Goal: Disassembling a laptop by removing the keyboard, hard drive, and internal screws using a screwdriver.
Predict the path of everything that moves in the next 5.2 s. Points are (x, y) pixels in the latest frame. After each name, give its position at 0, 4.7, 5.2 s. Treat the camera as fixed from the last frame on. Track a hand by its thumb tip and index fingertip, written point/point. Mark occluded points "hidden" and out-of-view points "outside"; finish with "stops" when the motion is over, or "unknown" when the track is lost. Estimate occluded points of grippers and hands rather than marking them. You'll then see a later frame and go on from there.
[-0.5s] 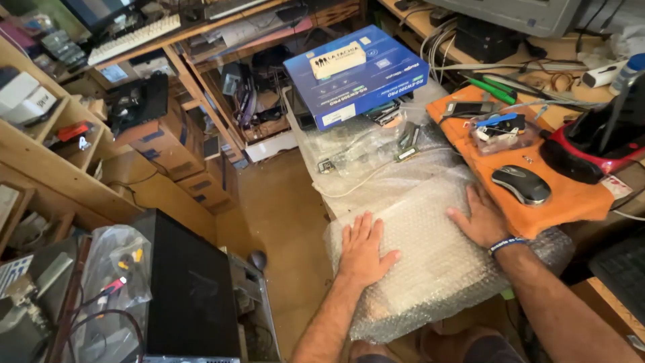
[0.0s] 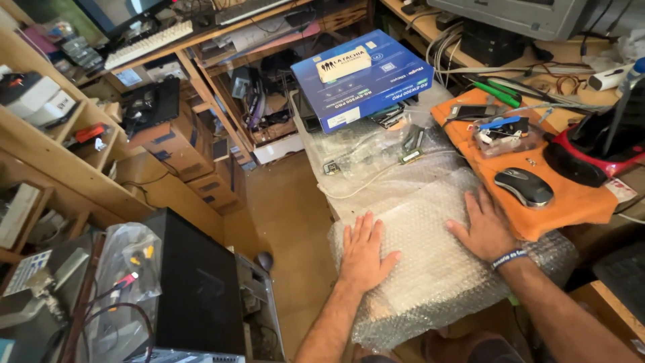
left hand: (400, 255)/(380, 224) (261, 59)/(271, 62) (316, 7)/(324, 10)

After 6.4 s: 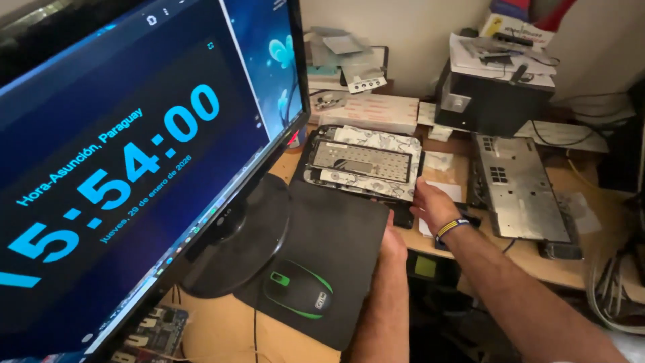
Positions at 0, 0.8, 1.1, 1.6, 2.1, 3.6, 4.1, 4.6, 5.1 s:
open laptop chassis: (363, 166) (360, 166) (367, 176) (372, 184) (370, 181) (595, 329) outside outside outside
laptop keyboard: (362, 161) (359, 162) (367, 172) (370, 179) (368, 177) (594, 329) outside outside hidden
bicycle-patterned paper sheet: (373, 143) (370, 144) (379, 154) (383, 162) (381, 160) (639, 316) outside outside hidden
left hand: (374, 207)/(369, 199) (383, 214)/(375, 207) (382, 215)/(382, 212) (380, 218)/(384, 221) (380, 204)/(377, 209) outside/(516, 318) outside outside outside
right hand: (418, 177)/(416, 184) (396, 187)/(407, 191) (404, 203)/(411, 201) (401, 207)/(411, 203) (401, 205)/(407, 200) outside/(578, 358) outside outside outside

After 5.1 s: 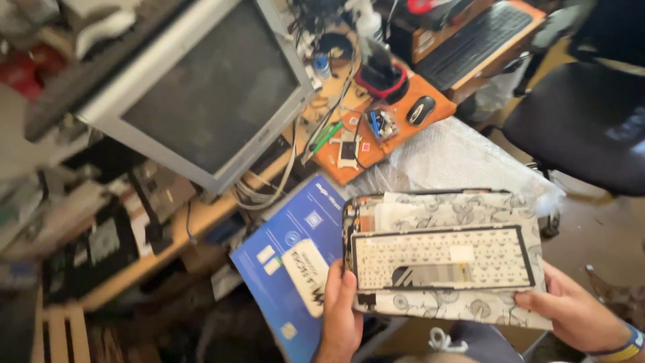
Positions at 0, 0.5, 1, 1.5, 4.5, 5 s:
open laptop chassis: (441, 257) (489, 194) (482, 186) (488, 187) (464, 181) (464, 181)
laptop keyboard: (441, 259) (493, 200) (488, 188) (494, 186) (467, 180) (467, 180)
bicycle-patterned paper sheet: (456, 224) (490, 164) (466, 163) (465, 176) (443, 183) (443, 183)
left hand: (352, 274)/(361, 257) (416, 236)/(416, 231) (457, 239)/(447, 238) (497, 234)/(488, 240) unknown
right hand: (516, 295)/(499, 258) (571, 198)/(535, 174) (540, 164)/(504, 154) (509, 145)/(475, 149) unknown

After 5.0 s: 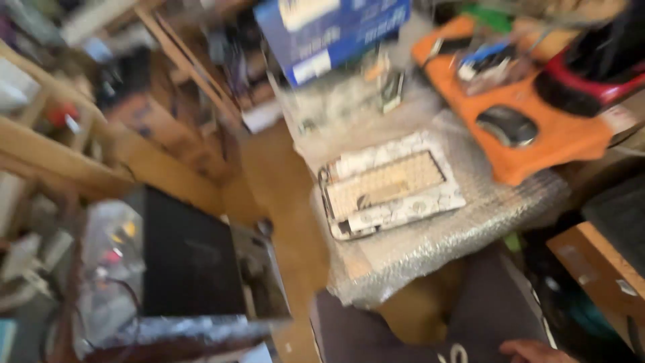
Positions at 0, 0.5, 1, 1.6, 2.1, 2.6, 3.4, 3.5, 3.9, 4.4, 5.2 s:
laptop keyboard: (385, 184) (385, 184) (385, 184) (383, 186) (377, 188) (372, 176) (347, 125) (351, 131) stops
bicycle-patterned paper sheet: (393, 161) (393, 161) (393, 161) (391, 163) (395, 184) stops
hard drive in black caddy: hidden hidden hidden hidden hidden hidden (378, 190) (378, 190) (378, 190) (379, 191) (353, 135)
right hand: outside/(502, 344) (455, 224)/(454, 203) (443, 198)/(448, 176) (436, 200)/(449, 170) (432, 186)/(438, 178) (437, 179)/(439, 167) (432, 180)/(443, 157) (444, 192)/(457, 167) (449, 196)/(463, 172) (458, 190)/(464, 172) (450, 196)/(460, 176)

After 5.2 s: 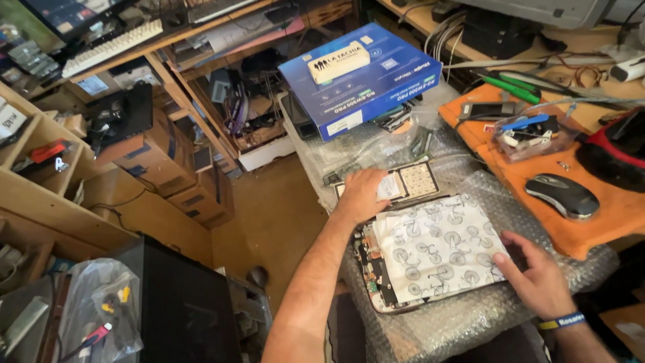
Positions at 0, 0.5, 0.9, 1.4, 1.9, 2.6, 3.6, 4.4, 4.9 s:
bicycle-patterned paper sheet: (440, 248) (442, 239) (435, 214) (360, 23) (343, 73) (345, 86) stops
black and silver cover plate: hidden hidden hidden (407, 267) (407, 267) (407, 267) (402, 265) (413, 256) (431, 279)
left hand: (391, 203)/(389, 173) (456, 303)/(448, 252) (423, 230)/(432, 222) (315, 81)/(329, 51) (345, 94)/(351, 69) (413, 283)/(415, 260) (422, 291)/(425, 296) (380, 256)/(383, 253) (391, 269)/(392, 265)
right hand: (499, 257)/(504, 233) (496, 237)/(502, 215) (518, 218)/(519, 190) (508, 254)/(514, 235) (515, 265)/(519, 242) (518, 265)/(521, 244) (517, 263)/(520, 244) (486, 275)/(491, 251) (458, 301)/(453, 282)

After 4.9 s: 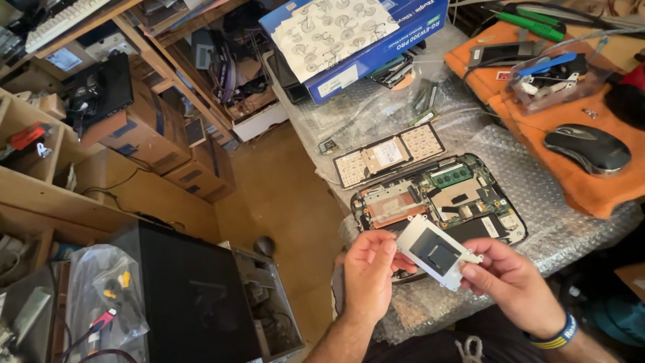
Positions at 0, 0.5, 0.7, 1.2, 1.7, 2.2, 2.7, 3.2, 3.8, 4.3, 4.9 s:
hard drive in black caddy: (385, 154) (385, 154) (385, 154) (385, 154) (385, 154) (385, 154) (385, 154) (385, 154) (387, 153) (391, 152) (374, 168)
black and silver cover plate: (437, 252) (556, 202) (545, 199) (536, 207) (535, 206) (540, 203) stops
small silver metal shield: (388, 207) (388, 207) (388, 207) (395, 205) (393, 206) (441, 266) (465, 159) (461, 137) stops
left hand: (394, 243)/(395, 239) (376, 232)/(373, 224) (380, 224)/(378, 209) (384, 223)/(387, 202) (381, 208)/(385, 196) (419, 259)/(424, 245) (377, 257)/(378, 248) (346, 251)/(348, 243) (386, 170)/(382, 157) (397, 174)/(397, 139) (393, 193)/(371, 146)
right hand: (467, 271)/(461, 251) (570, 229)/(579, 228) (568, 223)/(580, 229) (543, 241)/(559, 220) (542, 247)/(557, 218) (476, 290)/(468, 248) (476, 159)/(478, 142) (468, 129)/(480, 120) (503, 241)/(499, 205) (546, 250)/(541, 222) (510, 280)/(499, 247)

